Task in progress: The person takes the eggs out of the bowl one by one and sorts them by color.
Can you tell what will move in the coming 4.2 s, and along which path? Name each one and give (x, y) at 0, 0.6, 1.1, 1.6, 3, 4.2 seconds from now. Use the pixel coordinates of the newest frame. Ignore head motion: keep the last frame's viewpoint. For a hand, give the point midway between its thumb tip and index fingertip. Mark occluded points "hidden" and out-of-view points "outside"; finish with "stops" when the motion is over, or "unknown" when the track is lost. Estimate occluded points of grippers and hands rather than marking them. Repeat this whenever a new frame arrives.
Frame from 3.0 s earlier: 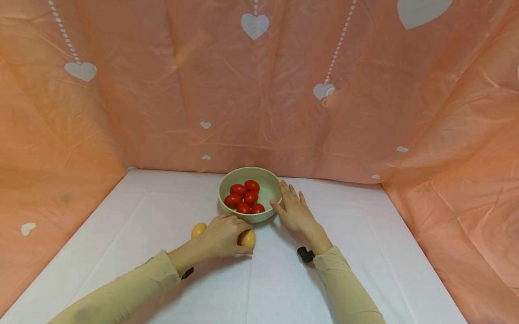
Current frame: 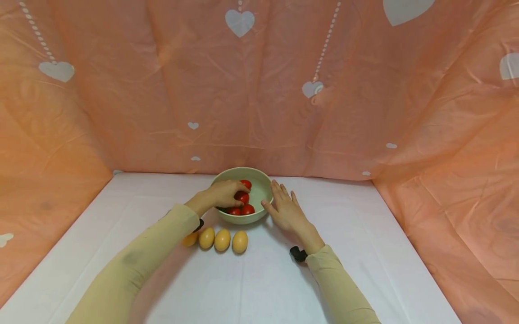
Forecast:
red egg: (242, 198) (241, 194) (230, 196) (213, 204) (180, 261) (180, 263)
left hand: (243, 199) (240, 195) (229, 197) (211, 205) (180, 265) (182, 267)

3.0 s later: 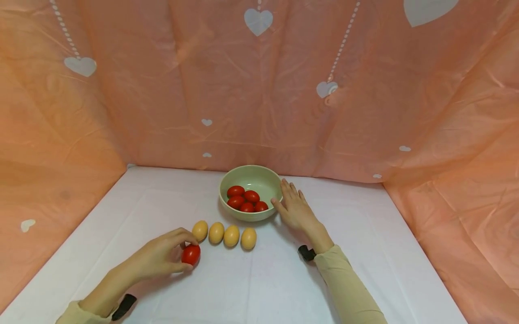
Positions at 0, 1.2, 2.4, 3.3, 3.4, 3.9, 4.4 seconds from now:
left hand: (192, 258) (193, 260) (205, 216) (234, 189) stops

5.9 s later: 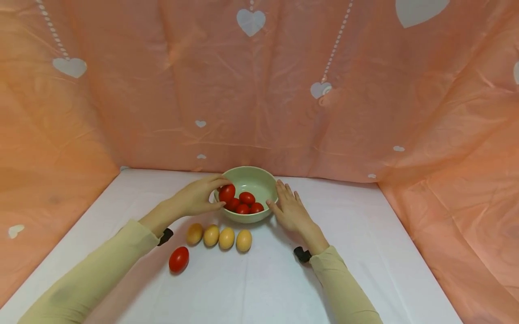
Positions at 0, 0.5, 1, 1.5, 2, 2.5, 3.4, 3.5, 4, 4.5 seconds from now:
red egg: (227, 193) (219, 208) (208, 234) (202, 254) (199, 261) stops
left hand: (225, 195) (217, 210) (206, 238) (202, 257) (198, 263) (198, 264) (201, 257) (202, 250) (214, 217) (226, 200)

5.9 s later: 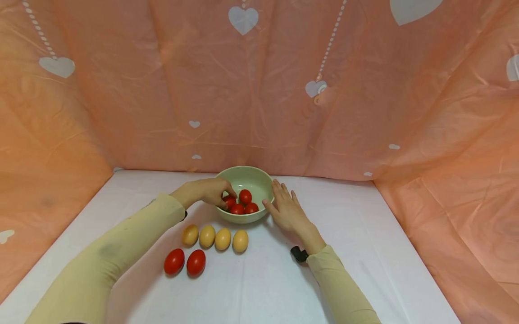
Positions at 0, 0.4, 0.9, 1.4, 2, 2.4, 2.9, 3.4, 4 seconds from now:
red egg: (229, 202) (229, 200) (231, 200) (230, 200) (228, 218) (224, 237) (220, 255) (217, 263) (216, 265)
left hand: (227, 204) (229, 202) (231, 201) (229, 201) (227, 220) (224, 240) (221, 258) (218, 269) (218, 270)

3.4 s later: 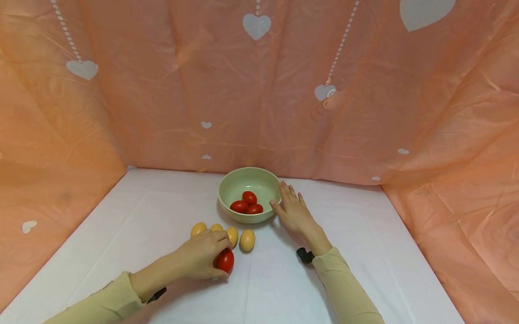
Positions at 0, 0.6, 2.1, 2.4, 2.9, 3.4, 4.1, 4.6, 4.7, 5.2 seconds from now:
red egg: (239, 207) (239, 207) (239, 207) (239, 207) (239, 207) (242, 202) (243, 197) (242, 193) (242, 193) (241, 201)
left hand: (226, 266) (226, 267) (234, 218) (238, 204) (240, 203) (242, 203) (242, 200) (240, 195) (240, 195) (238, 203)

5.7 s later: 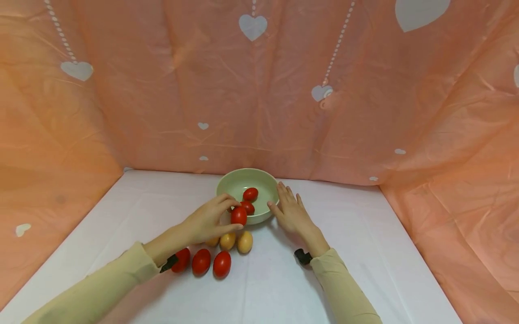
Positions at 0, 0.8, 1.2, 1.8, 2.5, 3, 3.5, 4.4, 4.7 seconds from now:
red egg: (238, 216) (243, 252) (243, 263) (242, 266) stops
left hand: (238, 218) (244, 255) (244, 266) (243, 270) (243, 270) (243, 270) (243, 268) (241, 199) (239, 191)

